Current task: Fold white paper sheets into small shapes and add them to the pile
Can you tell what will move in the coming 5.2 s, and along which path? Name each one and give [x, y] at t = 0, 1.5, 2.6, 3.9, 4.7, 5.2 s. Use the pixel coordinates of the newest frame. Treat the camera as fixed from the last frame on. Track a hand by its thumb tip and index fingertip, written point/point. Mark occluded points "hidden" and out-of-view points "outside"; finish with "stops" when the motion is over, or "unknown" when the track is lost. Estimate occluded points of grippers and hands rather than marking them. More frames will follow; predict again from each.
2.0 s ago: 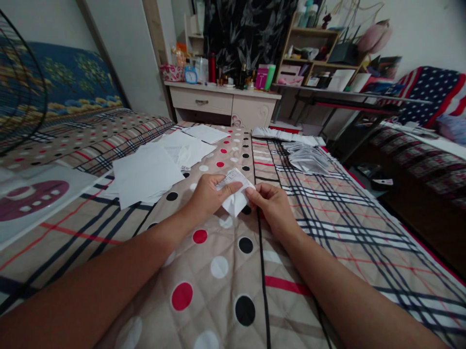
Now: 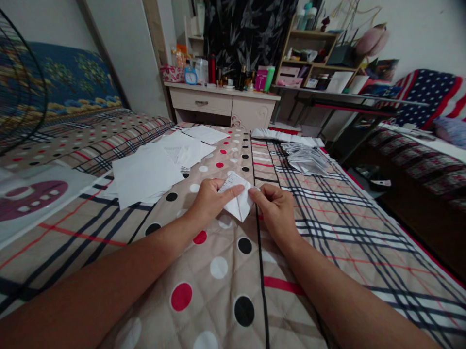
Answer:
small folded white paper: [237, 196] [239, 201] [239, 206] stops
left hand: [245, 187]/[240, 194] [236, 201]/[231, 198] [236, 202]/[240, 197] [225, 205]/[237, 212] [225, 209]/[233, 216] [238, 216]/[232, 191]
right hand: [250, 188]/[262, 208] [245, 202]/[247, 190] [246, 203]/[245, 196] [254, 209]/[242, 218] [247, 212]/[246, 224] [259, 212]/[254, 198]

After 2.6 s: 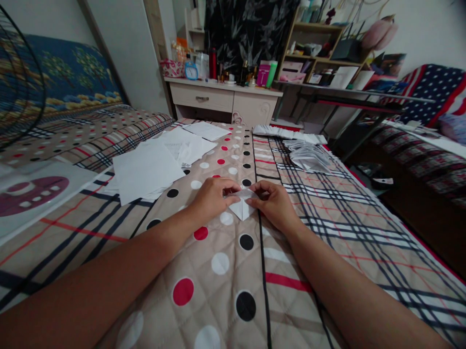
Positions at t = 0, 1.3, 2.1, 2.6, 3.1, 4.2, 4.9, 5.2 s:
small folded white paper: [241, 203] [240, 203] [239, 203] [241, 202] [244, 198] [244, 193] [248, 179] [251, 179]
left hand: [238, 199]/[241, 194] [227, 202]/[239, 209] [226, 206]/[234, 212] [240, 213]/[233, 188] [244, 208]/[234, 203] [236, 185]/[234, 196] [247, 194]/[240, 200] [246, 185]/[234, 199]
right hand: [248, 200]/[247, 193] [256, 206]/[244, 215] [248, 208]/[248, 221] [261, 209]/[255, 195] [247, 200]/[250, 205] [252, 197]/[253, 196] [249, 190]/[252, 190] [250, 189]/[250, 192]

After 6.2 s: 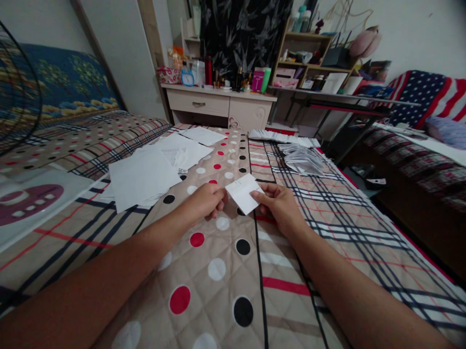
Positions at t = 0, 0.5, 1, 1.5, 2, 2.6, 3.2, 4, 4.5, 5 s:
small folded white paper: [245, 193] [241, 205] [241, 214] [241, 217] [241, 214] [241, 216] [242, 217] [242, 216] [241, 212] [243, 197]
left hand: [228, 192]/[227, 203] [236, 206]/[236, 198] [234, 209]/[235, 208] [227, 206]/[236, 213] [235, 204]/[239, 207] [231, 207]/[239, 214] [232, 208]/[238, 216] [235, 219]/[235, 221] [239, 219]/[227, 212] [243, 200]/[227, 202]
right hand: [250, 193]/[250, 191] [245, 201]/[249, 203] [250, 209]/[248, 209] [256, 213]/[244, 219] [251, 210]/[245, 210] [253, 211]/[244, 217] [256, 213]/[244, 220] [251, 216]/[245, 222] [247, 217]/[245, 208] [245, 200]/[246, 199]

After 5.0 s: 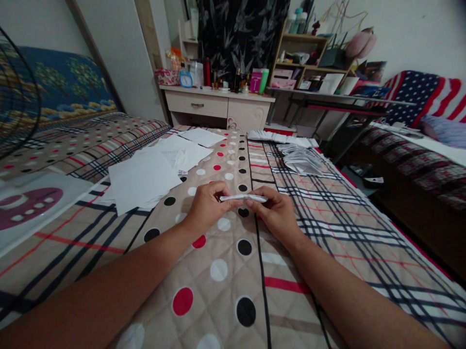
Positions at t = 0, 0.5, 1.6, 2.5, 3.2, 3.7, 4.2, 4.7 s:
small folded white paper: [243, 198] [240, 200] [241, 214] [248, 188] [244, 198] [252, 218] [247, 195] [251, 195]
left hand: [244, 201]/[228, 203] [246, 203]/[228, 205] [248, 210]/[240, 211] [240, 186]/[236, 201] [243, 197]/[231, 208] [247, 215]/[234, 223] [240, 193]/[234, 208] [242, 197]/[235, 211]
right hand: [245, 201]/[247, 200] [250, 197]/[250, 202] [241, 204]/[242, 215] [257, 187]/[256, 195] [246, 192]/[252, 215] [253, 190]/[263, 212] [252, 188]/[250, 202] [254, 187]/[250, 202]

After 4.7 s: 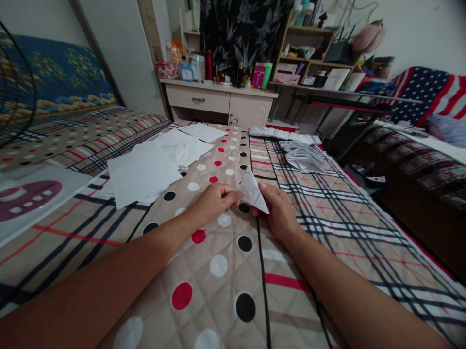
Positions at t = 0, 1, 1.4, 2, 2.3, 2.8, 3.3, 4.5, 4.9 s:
small folded white paper: [252, 191] [254, 201] [254, 203] [241, 194] [241, 193] [238, 197] [234, 207] [238, 209] [237, 214]
left hand: [243, 193]/[236, 207] [245, 201]/[242, 201] [248, 213]/[254, 201] [245, 199]/[235, 202] [246, 199]/[240, 196] [243, 191]/[242, 196] [244, 200]/[239, 203] [251, 198]/[238, 209] [252, 190]/[236, 213]
right hand: [256, 183]/[251, 198] [244, 201]/[247, 196] [248, 199]/[247, 197] [251, 188]/[250, 207] [244, 193]/[249, 199] [242, 195]/[249, 205] [240, 201]/[247, 211] [245, 203]/[256, 218] [243, 209]/[257, 221]

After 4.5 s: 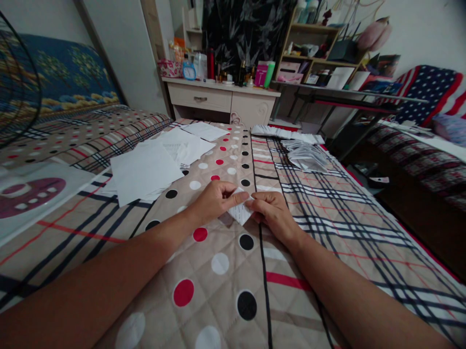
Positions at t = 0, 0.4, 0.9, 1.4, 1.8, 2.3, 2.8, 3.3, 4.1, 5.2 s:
small folded white paper: [240, 207] [239, 213] [243, 185] [243, 187] [246, 186] [243, 195] [252, 179] [249, 191] [245, 195] [239, 197]
left hand: [253, 197]/[240, 207] [254, 188]/[238, 212] [262, 203]/[242, 207] [255, 198]/[247, 212] [253, 201]/[233, 213] [250, 187]/[244, 201] [242, 180]/[237, 181] [242, 192]/[245, 190] [244, 195]/[245, 193] [240, 194]/[242, 193]
right hand: [247, 202]/[258, 217] [245, 207]/[259, 219] [250, 189]/[253, 206] [249, 192]/[251, 209] [253, 191]/[258, 208] [250, 194]/[257, 209] [256, 184]/[253, 198] [250, 193]/[248, 186] [251, 193]/[248, 193] [249, 196]/[246, 195]

